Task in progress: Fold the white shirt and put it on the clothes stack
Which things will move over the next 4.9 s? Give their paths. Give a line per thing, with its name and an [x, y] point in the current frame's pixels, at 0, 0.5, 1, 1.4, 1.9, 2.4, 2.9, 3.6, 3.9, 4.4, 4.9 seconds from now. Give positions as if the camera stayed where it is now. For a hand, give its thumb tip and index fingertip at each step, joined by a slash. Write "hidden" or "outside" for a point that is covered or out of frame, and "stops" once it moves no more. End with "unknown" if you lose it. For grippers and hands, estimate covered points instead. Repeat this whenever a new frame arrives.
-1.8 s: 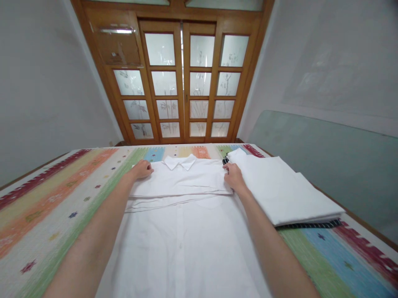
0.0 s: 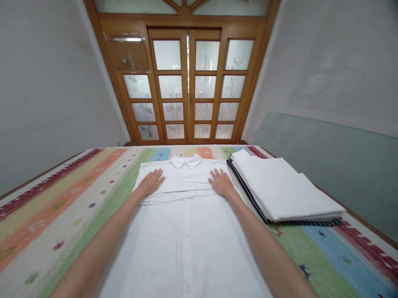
left hand: [162, 178]/[162, 172] [156, 182]/[155, 174] [184, 182]/[184, 175] [167, 175]/[164, 169] [158, 172]/[155, 166] [159, 179]/[156, 171] [158, 197]/[158, 186] [128, 283]/[137, 249] [136, 294]/[146, 252] [185, 276]/[193, 244] [100, 269]/[102, 246]
right hand: [209, 180]/[210, 172] [206, 181]/[210, 172] [189, 181]/[187, 173] [202, 179]/[203, 172] unknown

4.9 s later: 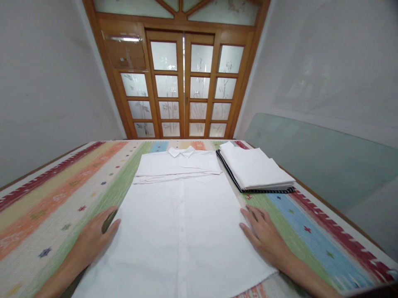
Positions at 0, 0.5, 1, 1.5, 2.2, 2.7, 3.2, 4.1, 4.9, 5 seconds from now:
left hand: [118, 218]/[116, 208] [124, 217]/[125, 208] [118, 222]/[122, 220] [146, 210]/[146, 206] [164, 213]/[160, 193] [168, 201]/[167, 192] [168, 204]/[170, 192] [184, 208]/[184, 194] [153, 207]/[149, 191] [154, 205]/[149, 190]
right hand: [241, 225]/[239, 212] [247, 213]/[243, 209] [244, 215]/[246, 212] [228, 204]/[228, 199] [214, 202]/[215, 187] [205, 207]/[202, 194] [210, 198]/[210, 184] [192, 215]/[187, 198] [212, 193]/[216, 181] [210, 189]/[217, 178]

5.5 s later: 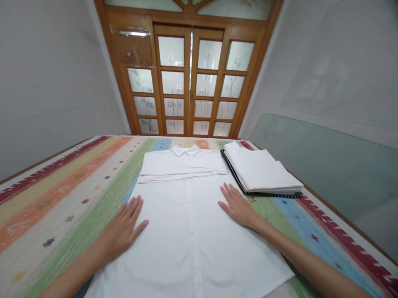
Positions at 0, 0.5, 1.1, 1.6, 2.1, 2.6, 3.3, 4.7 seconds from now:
white collared shirt: [190, 206] [190, 206] [190, 206] [190, 208] [191, 214] [190, 220] [189, 202] [186, 207]
left hand: [145, 226]/[145, 202] [108, 290]/[119, 231] [124, 223]/[119, 211] [133, 208]/[133, 199] [121, 209]/[121, 199] [116, 224]/[120, 210] [129, 192]/[124, 197] unknown
right hand: [220, 204]/[221, 189] [252, 248]/[244, 220] [254, 223]/[250, 218] [248, 211]/[241, 209] [261, 213]/[251, 210] [260, 213]/[249, 204] [249, 186]/[251, 190] [240, 193]/[239, 194]

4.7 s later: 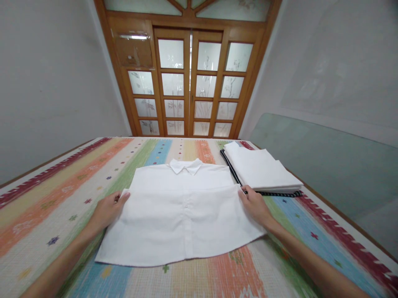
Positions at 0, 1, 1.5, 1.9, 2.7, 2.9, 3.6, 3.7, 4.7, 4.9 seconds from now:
white collared shirt: [187, 206] [186, 206] [186, 206] [186, 206] [187, 204] [185, 194] [185, 192] stops
right hand: [240, 192]/[239, 193] [238, 196]/[240, 192] [239, 197]/[237, 195] [240, 206]/[234, 201] [240, 201]/[235, 196] [236, 188]/[233, 182] [229, 186]/[229, 169] [228, 184]/[229, 169] [230, 195]/[230, 178] [239, 204]/[237, 191]

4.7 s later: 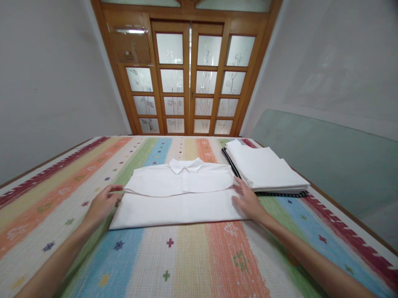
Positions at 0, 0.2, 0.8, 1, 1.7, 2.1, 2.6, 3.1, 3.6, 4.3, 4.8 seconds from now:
white collared shirt: [184, 193] [184, 193] [185, 194] [185, 194] [185, 197] [185, 198] [186, 202] stops
left hand: [122, 196]/[123, 190] [122, 207]/[120, 205] [127, 216]/[111, 226] [126, 216]/[110, 225] [119, 228]/[110, 230] [119, 227]/[119, 217] [120, 229]/[118, 225] [119, 240]/[102, 246] [118, 235]/[106, 240] [185, 233]/[191, 215] [153, 230]/[152, 215]
right hand: [233, 197]/[233, 178] [242, 205]/[240, 192] [244, 206]/[247, 200] [244, 205]/[246, 198] [250, 216]/[251, 206] [251, 216]/[253, 208] [253, 217]/[253, 206] [254, 218]/[254, 207] [253, 219]/[251, 213] [201, 232]/[189, 217] [228, 222]/[222, 206]

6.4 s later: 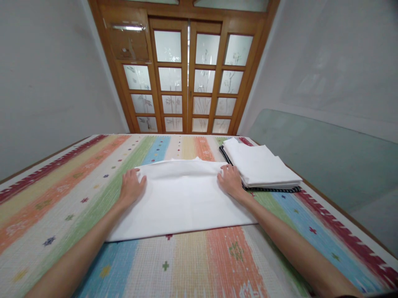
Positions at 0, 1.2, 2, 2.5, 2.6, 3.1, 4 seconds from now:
left hand: [144, 176]/[139, 171] [138, 175]/[139, 172] [157, 184]/[151, 175] [161, 188]/[154, 179] [174, 197]/[169, 184] [161, 208]/[161, 191] [183, 214]/[184, 196]
right hand: [220, 174]/[221, 170] [220, 173]/[218, 172] [214, 176]/[220, 169] [208, 184]/[212, 175] [200, 193]/[202, 181] [214, 209]/[211, 190] [182, 184]/[179, 176]

